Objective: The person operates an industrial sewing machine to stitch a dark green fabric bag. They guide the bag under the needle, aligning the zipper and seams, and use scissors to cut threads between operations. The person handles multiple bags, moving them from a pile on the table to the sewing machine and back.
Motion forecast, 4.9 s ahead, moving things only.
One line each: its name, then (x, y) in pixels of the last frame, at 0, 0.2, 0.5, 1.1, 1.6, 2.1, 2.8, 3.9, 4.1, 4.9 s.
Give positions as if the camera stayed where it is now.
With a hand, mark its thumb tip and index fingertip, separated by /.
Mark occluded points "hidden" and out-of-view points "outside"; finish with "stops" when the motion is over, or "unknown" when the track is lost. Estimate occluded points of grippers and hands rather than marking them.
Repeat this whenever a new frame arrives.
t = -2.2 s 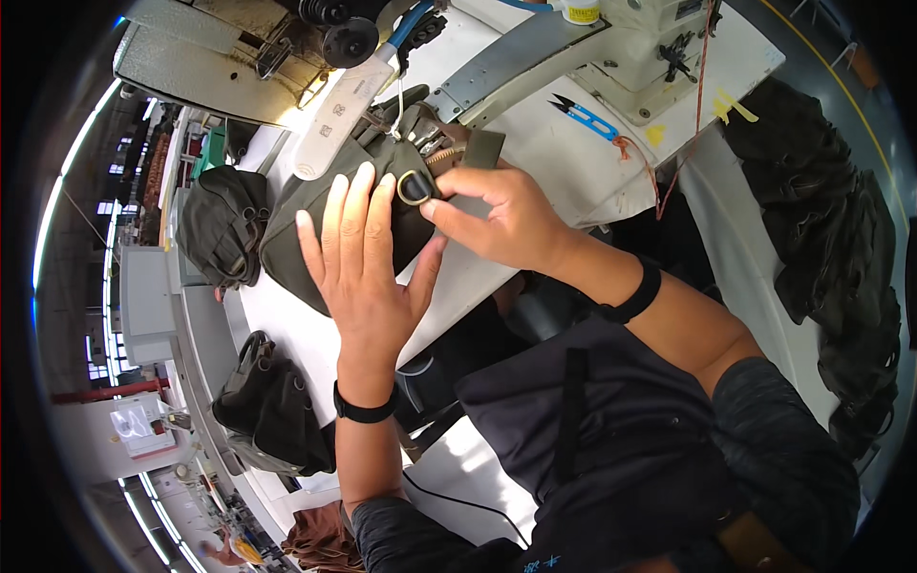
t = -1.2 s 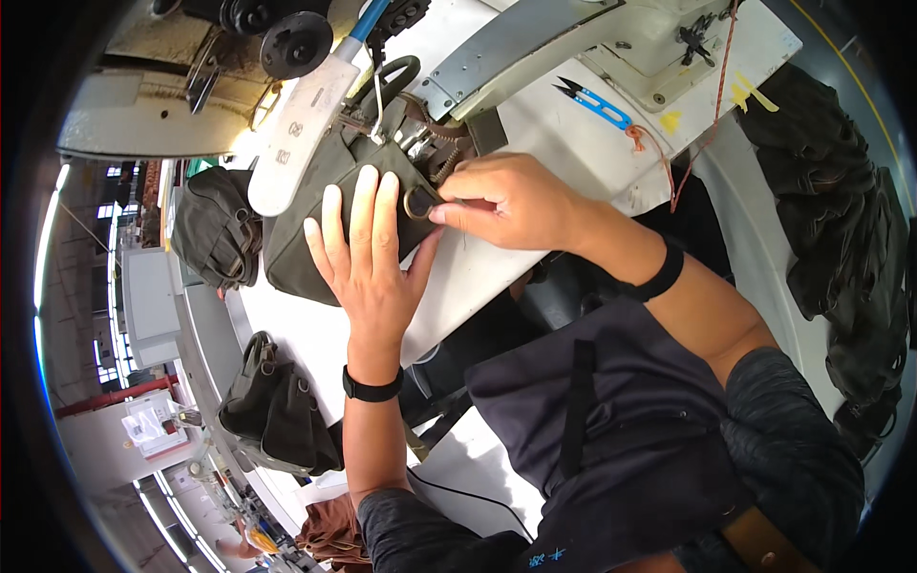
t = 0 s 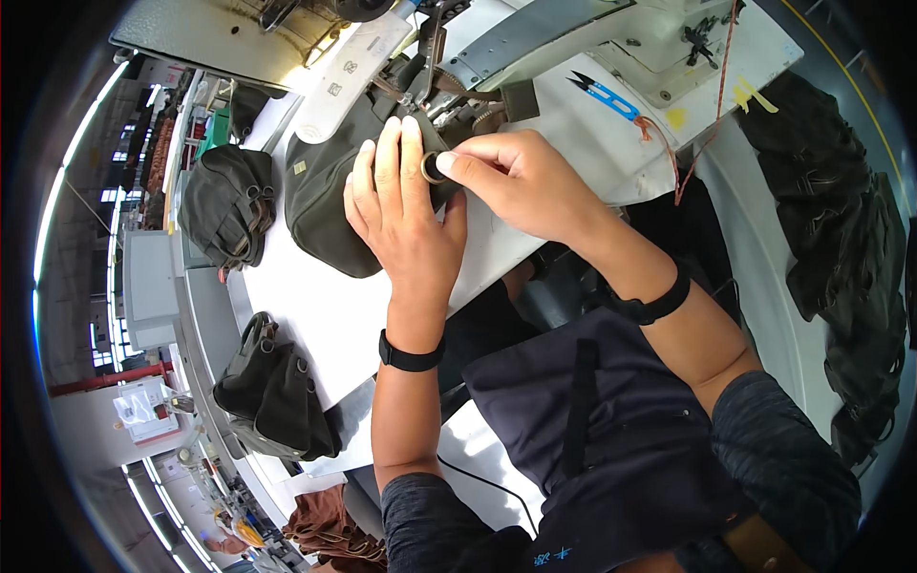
dark green zippered fabric bag with brass ring: (370, 175) (366, 175) (364, 174) (378, 185) (370, 184) (364, 176) (377, 160) (384, 164) (382, 161) (374, 147)
left hand: (443, 185)/(411, 125) (431, 180)/(407, 125) (434, 187)/(412, 127) (475, 205)/(420, 139) (470, 200)/(418, 136) (460, 183)/(411, 129) (425, 141)/(399, 121) (412, 148)/(410, 152) (414, 147)/(412, 148) (402, 127)/(401, 132)
right hand: (445, 154)/(471, 188) (424, 164)/(458, 195) (442, 166)/(448, 177) (448, 152)/(422, 136) (460, 146)/(431, 141) (461, 143)/(441, 144) (529, 135)/(512, 107) (449, 162)/(447, 169) (452, 159)/(446, 165) (449, 133)/(438, 140)

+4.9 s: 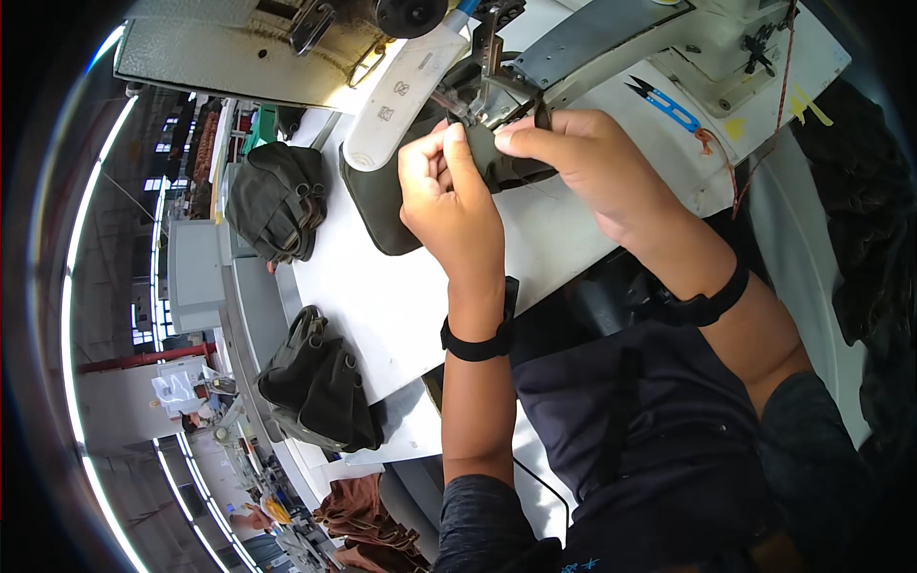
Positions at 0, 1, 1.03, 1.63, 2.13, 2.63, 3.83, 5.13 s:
dark green zippered fabric bag with brass ring: (427, 155) (437, 173) (436, 173) (423, 164) (420, 156) stops
left hand: (456, 134)/(456, 139) (490, 202)/(481, 151) (491, 201)/(481, 151) (488, 200)/(474, 142) (480, 195)/(466, 134) (478, 193)/(478, 140) stops
right hand: (506, 142)/(495, 147) (511, 165)/(495, 158) (513, 168)/(499, 163) (509, 151)/(497, 155) (503, 119)/(505, 150) (515, 102)/(565, 145) (498, 107)/(504, 97) (507, 98)/(514, 93)

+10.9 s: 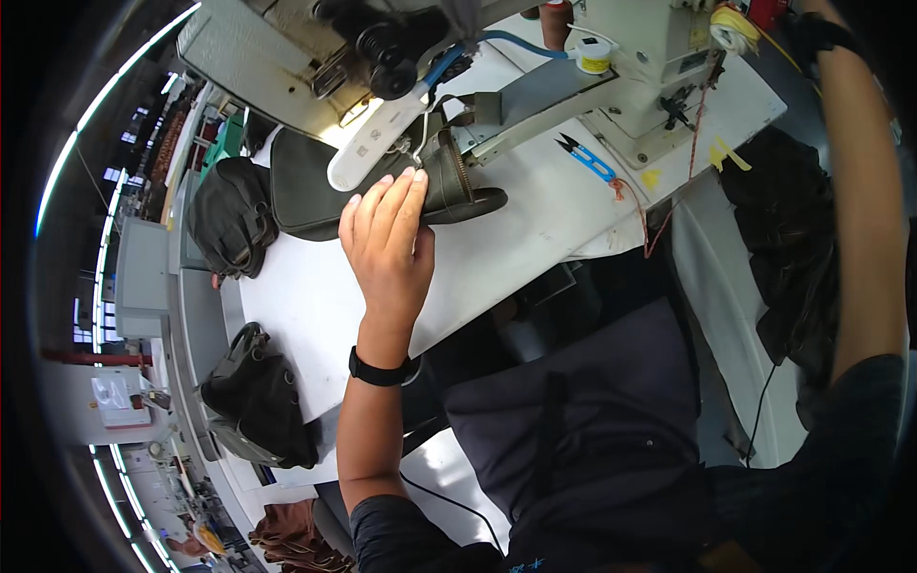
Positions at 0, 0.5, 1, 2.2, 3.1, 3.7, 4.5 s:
dark green zippered fabric bag with brass ring: (375, 179) (381, 176) (419, 147) (415, 151) (410, 156) (402, 149) (405, 147)
left hand: (410, 226)/(422, 176) (484, 224)/(395, 190) (445, 195)/(388, 141) (426, 203)/(418, 183) (421, 210)/(408, 191) (439, 196)/(430, 193) (445, 196)/(423, 172)

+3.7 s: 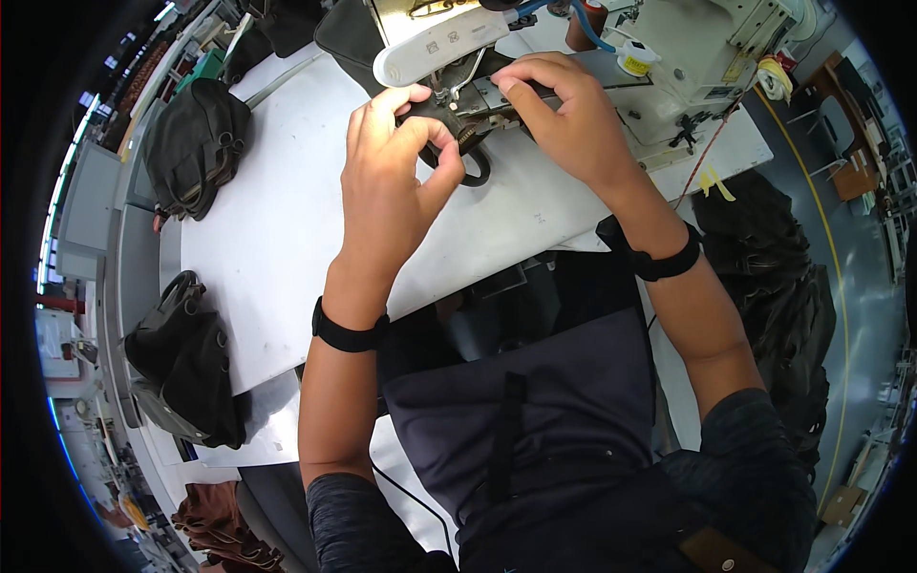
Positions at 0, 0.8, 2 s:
left hand: (447, 150)/(442, 143) (450, 153)/(440, 119) (424, 156)/(428, 121)
right hand: (509, 85)/(504, 83) (468, 74)/(492, 51) (461, 83)/(487, 65)

